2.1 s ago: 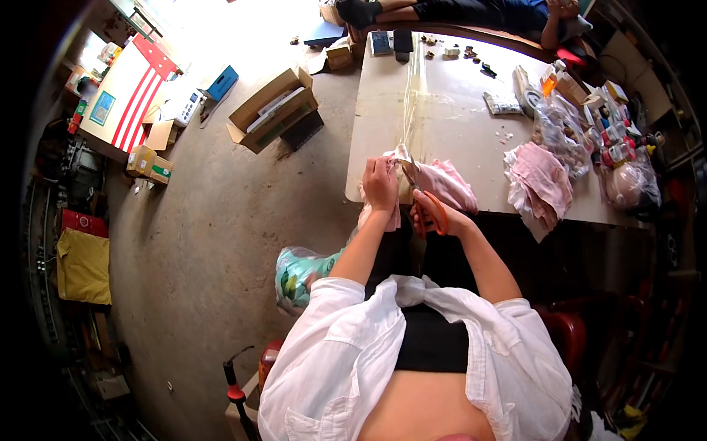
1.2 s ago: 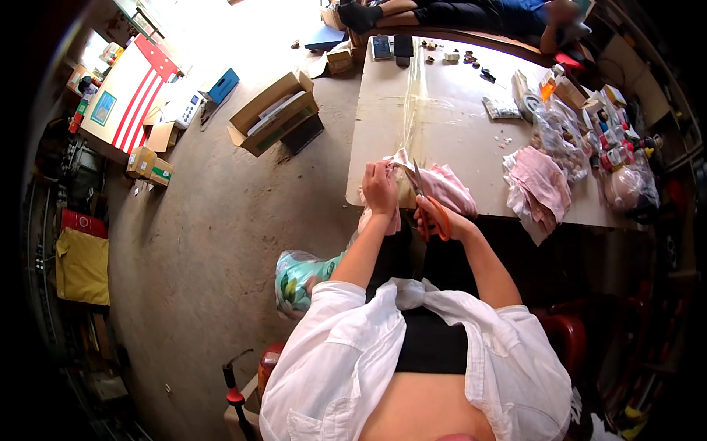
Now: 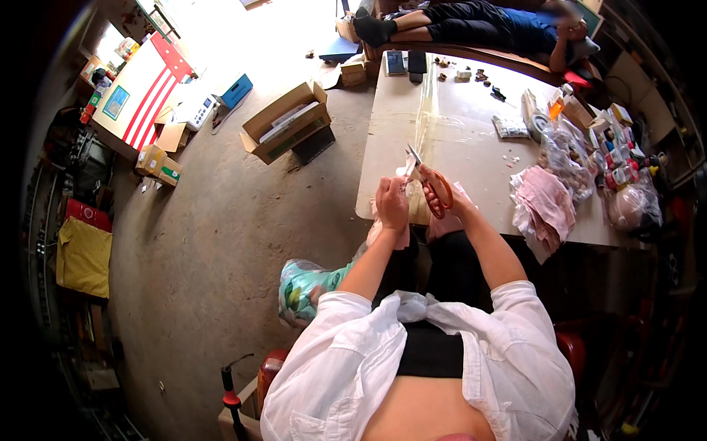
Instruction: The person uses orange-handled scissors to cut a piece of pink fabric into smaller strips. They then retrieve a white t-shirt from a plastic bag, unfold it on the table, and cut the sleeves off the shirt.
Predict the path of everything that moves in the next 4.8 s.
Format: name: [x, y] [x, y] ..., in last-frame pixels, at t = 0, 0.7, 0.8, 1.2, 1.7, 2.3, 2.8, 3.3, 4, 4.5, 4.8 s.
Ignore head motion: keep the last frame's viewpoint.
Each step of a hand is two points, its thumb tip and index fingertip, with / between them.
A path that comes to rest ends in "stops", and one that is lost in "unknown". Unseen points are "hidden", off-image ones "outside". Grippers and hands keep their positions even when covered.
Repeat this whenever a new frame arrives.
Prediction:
orange-handled scissors: [429, 181] [428, 165] [428, 165] [424, 160] [451, 155] [423, 229] [437, 198] [419, 191] [421, 182] [419, 168] [422, 176]
bunch of pink and white printed fabric pieces: [398, 197] [397, 197] [398, 197] [398, 197] [393, 193] [394, 194] [389, 209] [389, 202] stops
right hand: [424, 164]/[430, 187] [420, 147]/[426, 172] [420, 145]/[428, 171] [421, 141]/[427, 169] [445, 145]/[444, 164] [423, 222]/[414, 240] [442, 187]/[423, 201] [411, 182]/[408, 188] [416, 169]/[417, 189] [411, 151]/[414, 173] [415, 167]/[413, 186]

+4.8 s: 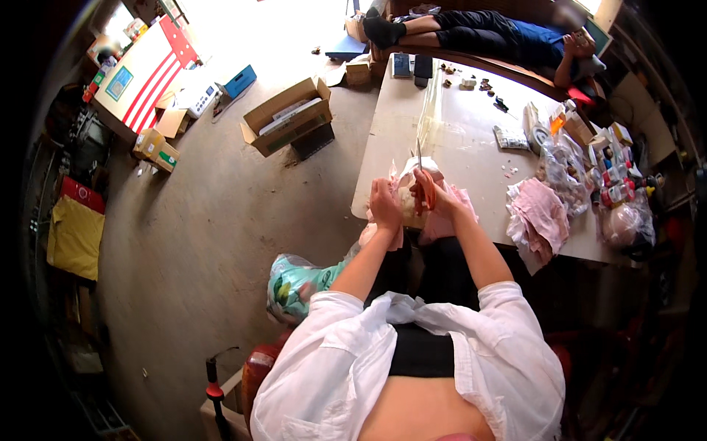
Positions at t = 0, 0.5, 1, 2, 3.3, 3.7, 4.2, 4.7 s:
orange-handled scissors: [422, 180] [428, 209] [420, 188] [410, 166] [425, 202] [415, 166] [412, 163] [421, 126]
left hand: [394, 184]/[390, 186] [386, 183]/[384, 181] [387, 185]/[388, 179] [394, 183]/[394, 180] [373, 186]/[373, 184] [386, 179]/[383, 183] stops
right hand: [416, 171]/[412, 189] [427, 202]/[416, 215] [420, 180]/[413, 197] [408, 144]/[407, 170] [429, 198]/[413, 205] [417, 156]/[415, 177] [408, 149]/[414, 169] [413, 127]/[421, 142]

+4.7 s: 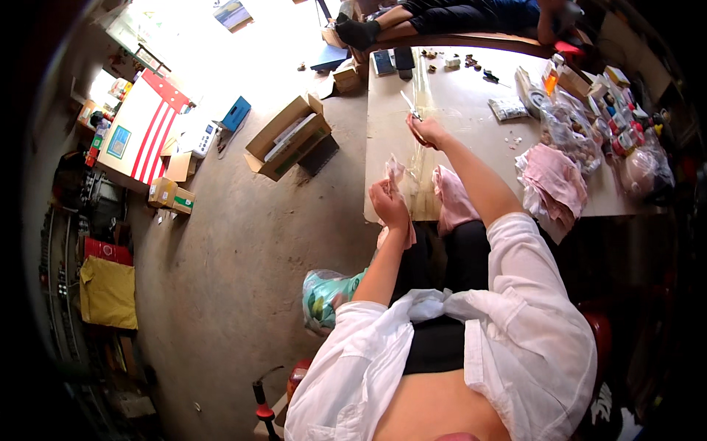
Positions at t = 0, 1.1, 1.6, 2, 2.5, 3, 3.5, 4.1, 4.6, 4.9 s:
orange-handled scissors: [415, 118] [442, 139] stops
bunch of pink fabric pieces: [453, 201] [473, 195] [475, 193] [555, 209] [613, 216] [615, 212] [582, 166] [556, 180] stops
bunch of pink and white printed fabric pieces: [393, 195] [397, 199] [401, 201] [403, 200] [403, 201] [405, 200] [402, 203] [406, 202] stops
left hand: [392, 182]/[390, 184] [399, 200]/[384, 192] [406, 201]/[392, 198] [408, 201]/[392, 198] [403, 204]/[391, 201] [404, 205]/[393, 200] [403, 206]/[391, 201] [405, 207]/[395, 203] [407, 208]/[401, 201] [410, 208]/[404, 200]
right hand: [408, 120]/[420, 133] [448, 202]/[453, 200] [491, 191]/[487, 189] [581, 188]/[568, 182] [630, 198]/[623, 195] [635, 201]/[629, 195] [598, 156]/[592, 156] [571, 195]/[576, 193] [565, 206]/[570, 204] [566, 205]/[569, 205]

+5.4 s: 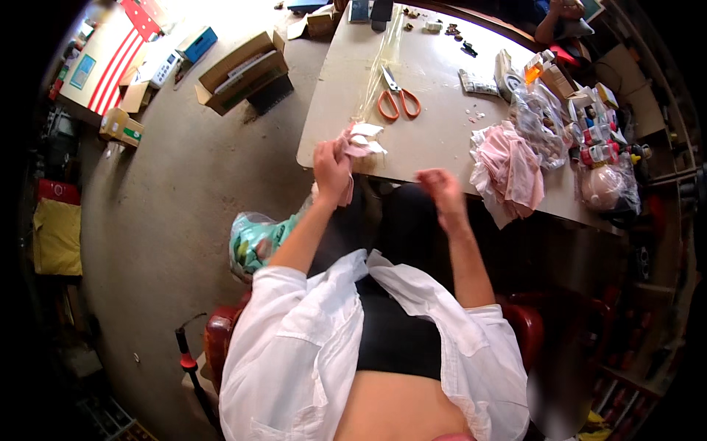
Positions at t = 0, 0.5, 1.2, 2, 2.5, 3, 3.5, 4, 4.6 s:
bunch of pink and white printed fabric pieces: [351, 152] [407, 172] [400, 207] [412, 185] [396, 209] [393, 206] [505, 190] [508, 176] [511, 165]
single pink fabric piece with white corner: hidden hidden hidden hidden [523, 171] [526, 175] [569, 263] [565, 281] [487, 193]
left hand: [347, 153]/[342, 149] [395, 210]/[388, 180] [387, 194]/[405, 197] [390, 187]/[397, 178] [371, 216]/[385, 205] [359, 213]/[374, 200] [499, 178]/[510, 175] [495, 156]/[490, 144] [443, 170]/[448, 169]
right hand: [436, 170]/[427, 173] [436, 171]/[423, 158] [454, 189]/[426, 182] [442, 180]/[440, 172] [504, 160]/[516, 160] [533, 164]/[528, 159] [590, 275]/[589, 259] [589, 288]/[586, 271] [535, 204]/[533, 178]

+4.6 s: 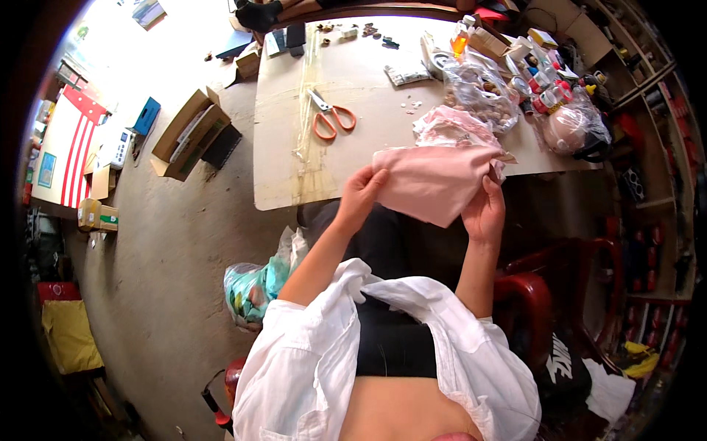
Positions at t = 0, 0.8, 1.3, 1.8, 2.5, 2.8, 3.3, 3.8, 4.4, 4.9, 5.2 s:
orange-handled scissors: [329, 114] [329, 114] [329, 114] [329, 114] [329, 114] [329, 114] [329, 114] [329, 114] [329, 114] [339, 119] [370, 131]
single pink fabric piece with white corner: [436, 182] [359, 223] [357, 203] [382, 173] [334, 147] [347, 171] [356, 161] [346, 160] [282, 146] [295, 174] [288, 173]
left hand: [386, 175]/[393, 171] [344, 266]/[346, 259] [345, 268]/[341, 250] [321, 166]/[324, 153] [276, 181]/[281, 171] [290, 211]/[293, 206] [334, 166]/[329, 153] [304, 155]/[302, 154] [305, 166]/[298, 157] [307, 208]/[307, 198] [306, 200]/[300, 190]
right hand: [487, 177]/[480, 150] [372, 189]/[387, 195] [378, 155]/[375, 158] [437, 112]/[436, 112] [413, 146]/[405, 147] [401, 181]/[402, 183] [397, 189]/[402, 179] [402, 155]/[400, 148] [325, 102]/[336, 93] [348, 140]/[356, 130] [373, 151]/[378, 148]

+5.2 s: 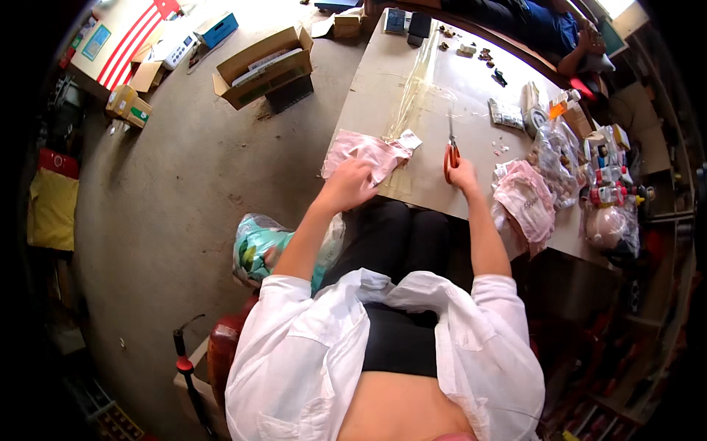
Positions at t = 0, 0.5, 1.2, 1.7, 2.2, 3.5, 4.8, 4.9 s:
orange-handled scissors: [452, 150] [430, 183] [413, 188] [398, 195] [403, 225] [439, 264] [461, 207] [445, 220]
single pink fabric piece with white corner: [368, 155] [356, 161] [354, 163] [350, 157] [381, 184] [408, 194] [375, 152] [368, 156]
left hand: [373, 189]/[371, 177] [393, 169]/[391, 161] [397, 168]/[398, 165] [383, 149]/[380, 142] [392, 156]/[397, 147] [407, 171]/[410, 173] [374, 177]/[369, 158] [377, 191]/[377, 174]
right hand: [445, 169]/[450, 167] [428, 194]/[438, 203] [416, 179]/[424, 201] [412, 189]/[418, 205] [429, 210]/[415, 233] [461, 265]/[418, 255] [449, 206]/[443, 214] [444, 215]/[424, 228]

